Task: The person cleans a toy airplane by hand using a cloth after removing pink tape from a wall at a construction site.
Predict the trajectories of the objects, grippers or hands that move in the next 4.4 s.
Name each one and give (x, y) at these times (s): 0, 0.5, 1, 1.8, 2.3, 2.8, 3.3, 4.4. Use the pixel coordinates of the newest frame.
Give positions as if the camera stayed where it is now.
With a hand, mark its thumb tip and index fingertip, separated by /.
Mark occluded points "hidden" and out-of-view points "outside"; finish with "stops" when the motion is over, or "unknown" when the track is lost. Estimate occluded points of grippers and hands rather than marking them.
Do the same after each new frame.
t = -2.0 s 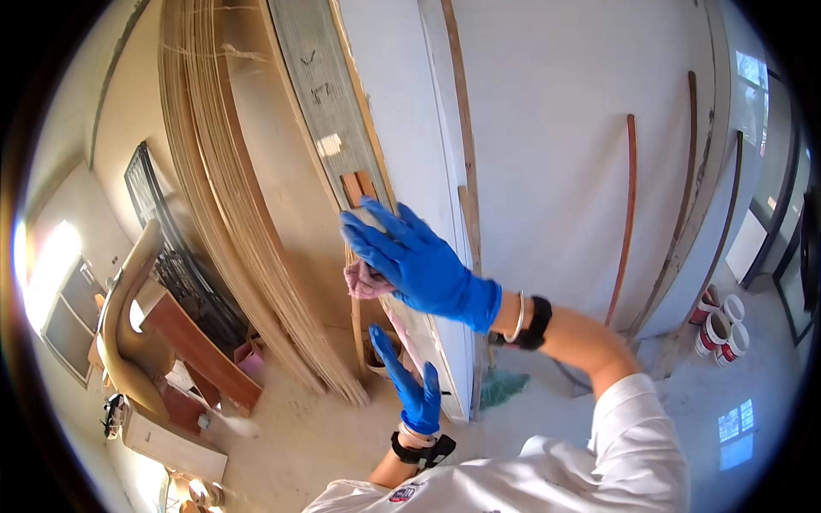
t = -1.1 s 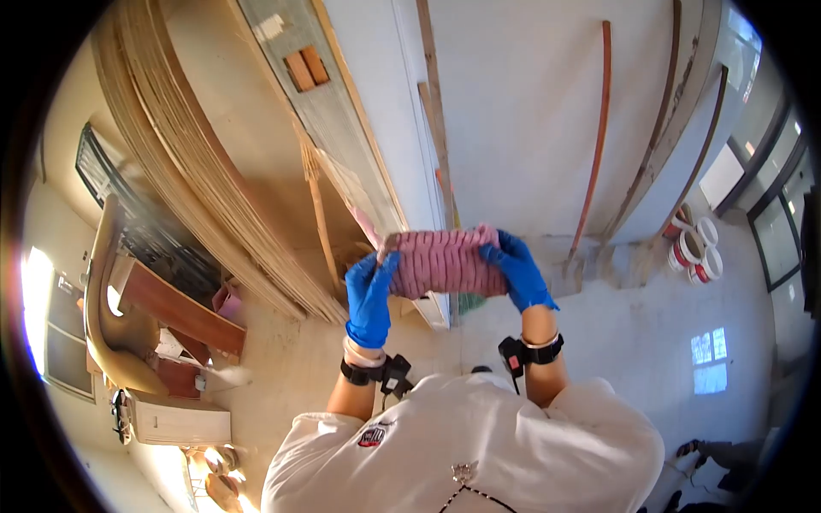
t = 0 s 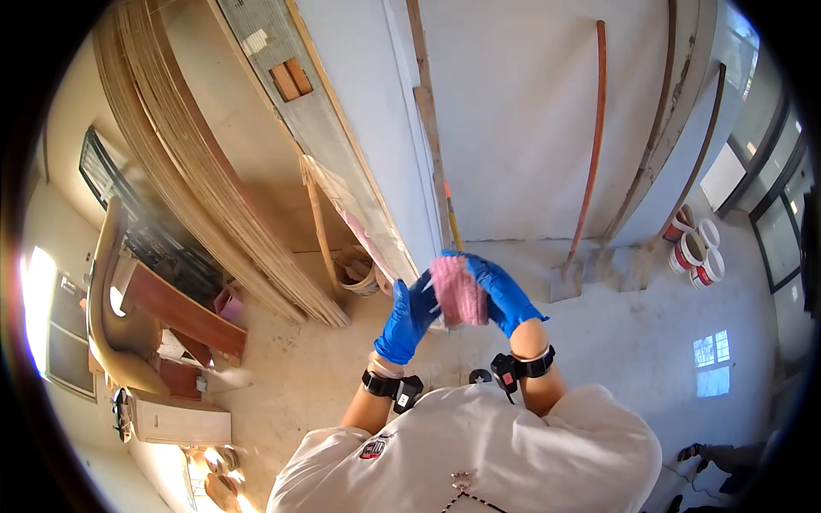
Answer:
pink striped cloth: (458, 291) (436, 297) (393, 146) (378, 252) (306, 143) (402, 291) (438, 277) (393, 305)
left hand: (400, 278)/(435, 269) (411, 279)/(428, 260) (299, 279)/(296, 251) (281, 299)/(288, 276) (289, 304)/(292, 280) (293, 311)/(298, 290) (314, 289)/(313, 263) (350, 210)/(339, 183)
right hand: (473, 258)/(451, 256) (448, 276)/(444, 248) (382, 153)/(405, 101) (384, 263)/(375, 239) (315, 158)/(286, 129) (402, 297)/(401, 282) (451, 277)/(459, 254) (398, 303)/(403, 287)

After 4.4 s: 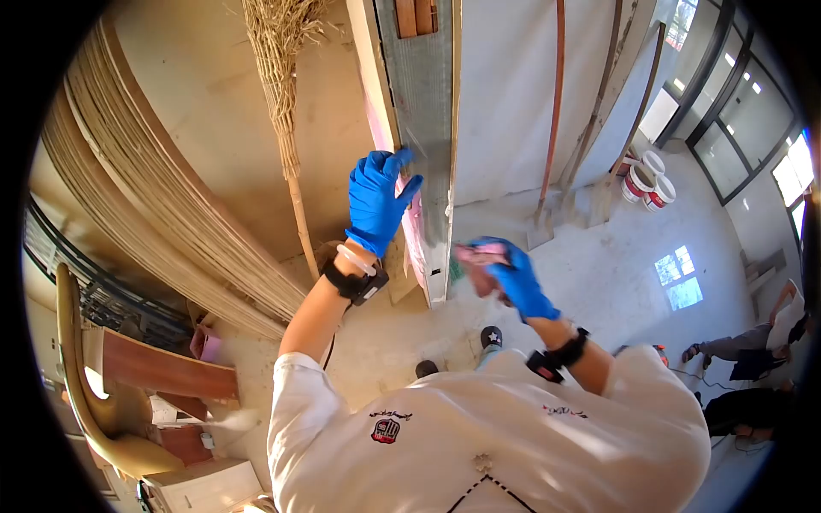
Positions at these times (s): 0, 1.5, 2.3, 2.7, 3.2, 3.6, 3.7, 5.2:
pink striped cloth: (478, 265) (531, 310) (528, 313) stops
thin tan strip of tape: hidden hidden hidden (392, 155) (394, 165) (401, 213) (402, 212) (401, 206)
left hand: (417, 177)/(408, 148) (404, 174)/(396, 173) (411, 175)/(402, 175) (407, 174)/(403, 173) (403, 189)/(396, 193) (421, 200)/(402, 201) (419, 199)/(403, 201) (421, 217)/(401, 215)
right hand: (487, 261)/(482, 245) (539, 309)/(541, 289) (538, 312)/(539, 292) (537, 316)/(539, 295) stops

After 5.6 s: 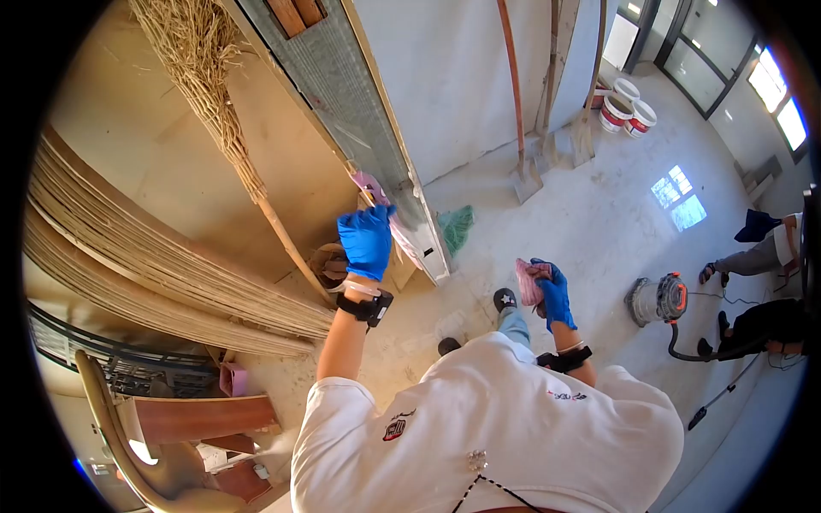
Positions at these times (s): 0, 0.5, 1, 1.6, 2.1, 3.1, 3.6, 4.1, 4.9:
pink striped cloth: (529, 281) (500, 277) (500, 285) (500, 268) (496, 248) (507, 244) stops
pink paper poster: (396, 231) (396, 231) (396, 231) (396, 231) (363, 198) (366, 201) (372, 196) (373, 199) (377, 203)
thin tan strip of tape: (367, 196) (410, 282) hidden hidden hidden hidden hidden hidden hidden
left hand: (386, 208)/(382, 213) (432, 303)/(420, 305) (336, 340)/(334, 346) (375, 235)/(353, 222) (367, 200)/(361, 192) (367, 195)/(363, 188) (360, 194)/(361, 190) (364, 189)/(357, 189) (378, 184)/(355, 183)
right hand: (539, 281)/(533, 261) (509, 271)/(501, 253) (508, 283)/(502, 262) (508, 262)/(497, 243) (504, 244)/(495, 226) (515, 244)/(511, 223) stops

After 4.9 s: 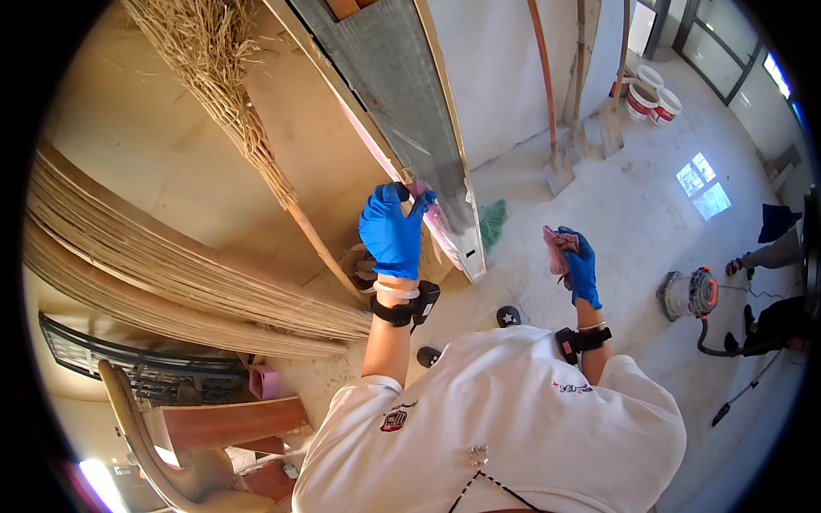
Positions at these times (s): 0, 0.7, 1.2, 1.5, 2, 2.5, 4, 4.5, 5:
pink striped cloth: (557, 249) (559, 254) (559, 254) (562, 257) (555, 255) (554, 252) (538, 250) (465, 293) (428, 286)
pink paper poster: (432, 214) (428, 215) (426, 208) (423, 206) (433, 215) (434, 221) (398, 176) (405, 188) (419, 200)
left hand: (431, 192)/(404, 191) (415, 199)/(404, 192) (419, 196)/(415, 200) (409, 202)/(411, 200) (436, 196)/(423, 210) (428, 193)/(423, 204) (325, 193)/(337, 202) (359, 257)/(351, 243) (358, 327)/(357, 327)
right hand: (564, 252)/(561, 229) (567, 254)/(563, 231) (566, 257)/(563, 235) (568, 260)/(566, 239) (562, 257)/(559, 236) (562, 254)/(559, 232) (546, 251)/(542, 224) (473, 298)/(471, 270) (433, 291)/(429, 267)

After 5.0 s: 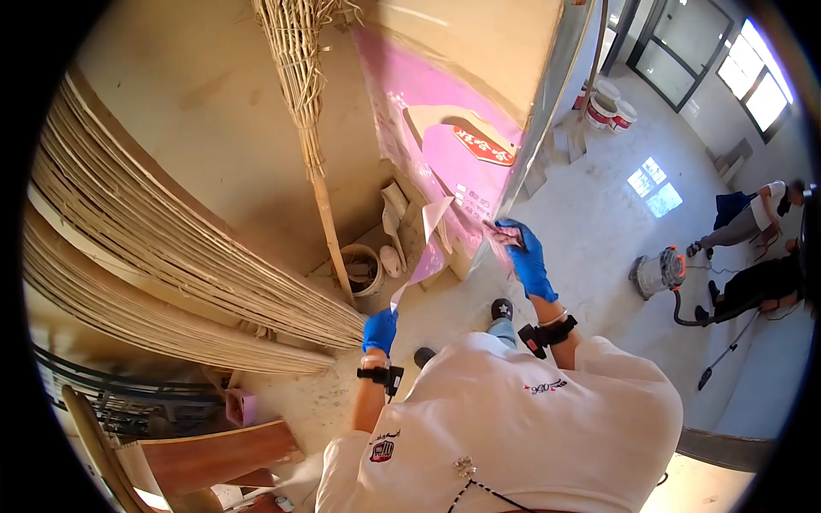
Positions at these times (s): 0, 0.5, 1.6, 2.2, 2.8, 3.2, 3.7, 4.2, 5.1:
pink striped cloth: (502, 240) (466, 171) (525, 210) (535, 205) (538, 202) (538, 199) (538, 197) (538, 199) (541, 221)
pink paper poster: (452, 180) (447, 175) (488, 212) (523, 187) (523, 184) (518, 184) (514, 185) (515, 186) (536, 210)
left hand: (395, 310)/(390, 312) (391, 326)/(386, 329) (436, 293)/(430, 280) (513, 216)/(524, 199) (532, 219)/(535, 212) (530, 221)/(539, 210) (529, 221)/(536, 208) (534, 210)/(538, 200) (536, 180)/(538, 169)
right hand: (506, 244)/(502, 221) (459, 154)/(466, 115) (531, 206)/(532, 199) (539, 205)/(538, 197) (541, 202)/(543, 195) (542, 202)/(542, 196) (542, 200)/(542, 195) (541, 201)/(541, 196) (544, 220)/(542, 212)

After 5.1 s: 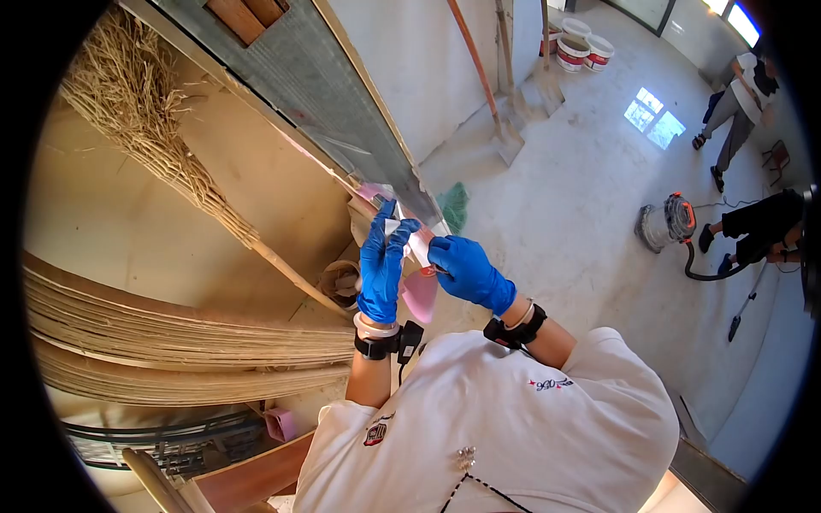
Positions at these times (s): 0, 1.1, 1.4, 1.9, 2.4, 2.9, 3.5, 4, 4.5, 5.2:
pink striped cloth: (434, 268) (454, 269) (446, 239) (424, 251) (450, 306) (481, 317) (499, 335) (501, 339) (497, 348) (458, 398)
pink paper poster: (417, 263) (409, 266) (418, 253) (435, 272) (382, 273) (406, 297) (418, 308) (418, 318) (415, 413) (372, 376)
left hand: (402, 233)/(408, 214) (399, 228)/(402, 209) (403, 218)/(392, 198) (387, 224)/(387, 202) (423, 285)/(427, 279) (433, 318)/(440, 318) (424, 339)/(434, 342) (419, 344)/(431, 347) (363, 443)/(368, 450) (406, 384)/(415, 381)
right hand: (439, 265)/(432, 257) (459, 262)/(434, 243) (413, 194)/(400, 176) (382, 191)/(385, 201) (423, 261)/(419, 260) (469, 280)/(463, 288) (490, 303)/(481, 305) (492, 307)/(483, 311) (486, 315)/(479, 319) (417, 387)/(403, 368)

